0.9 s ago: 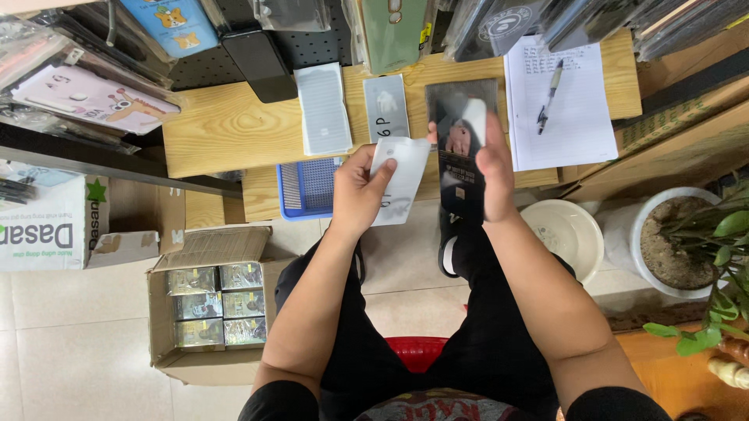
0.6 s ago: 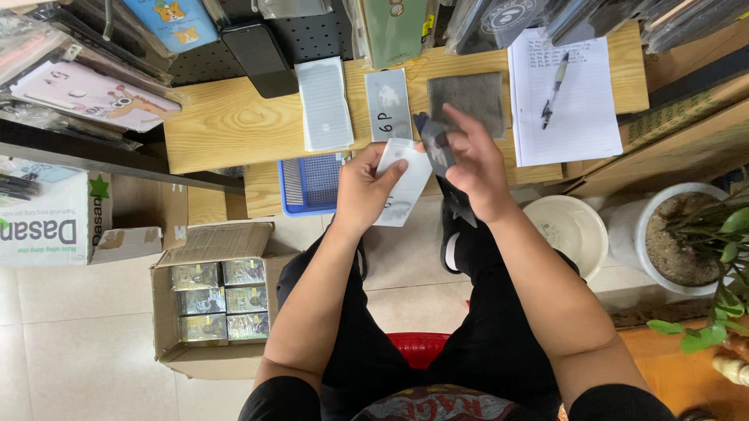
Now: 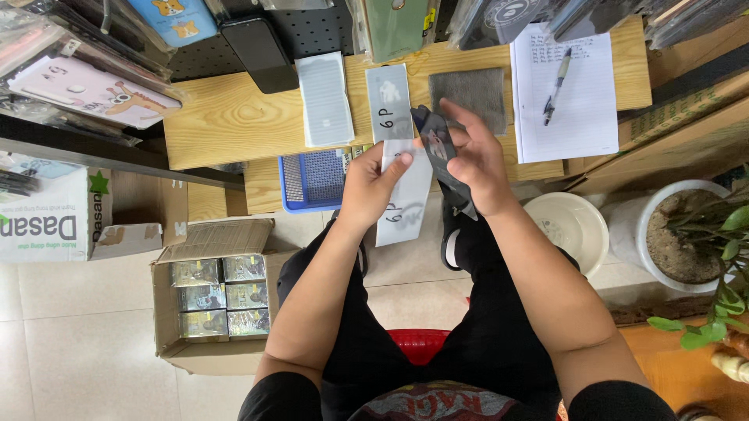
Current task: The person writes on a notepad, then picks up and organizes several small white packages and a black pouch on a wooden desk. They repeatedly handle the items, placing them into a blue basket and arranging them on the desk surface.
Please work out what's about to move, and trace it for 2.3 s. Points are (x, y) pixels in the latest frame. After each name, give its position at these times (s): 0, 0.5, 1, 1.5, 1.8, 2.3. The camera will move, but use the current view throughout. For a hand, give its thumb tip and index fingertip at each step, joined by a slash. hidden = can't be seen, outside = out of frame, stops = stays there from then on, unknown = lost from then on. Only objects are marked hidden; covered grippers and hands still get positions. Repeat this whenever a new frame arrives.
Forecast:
white sleeve marked 6P: (404, 193) (392, 162) (393, 166) (402, 169) (401, 163) (400, 183)
flat black printed pouch: (444, 161) (480, 124) (474, 121) (464, 127) (425, 133) hidden
right hand: (449, 168)/(444, 107) (514, 115)/(537, 74) (491, 114)/(520, 81) (454, 133)/(510, 87) (424, 154)/(440, 109) (415, 169)/(411, 140)

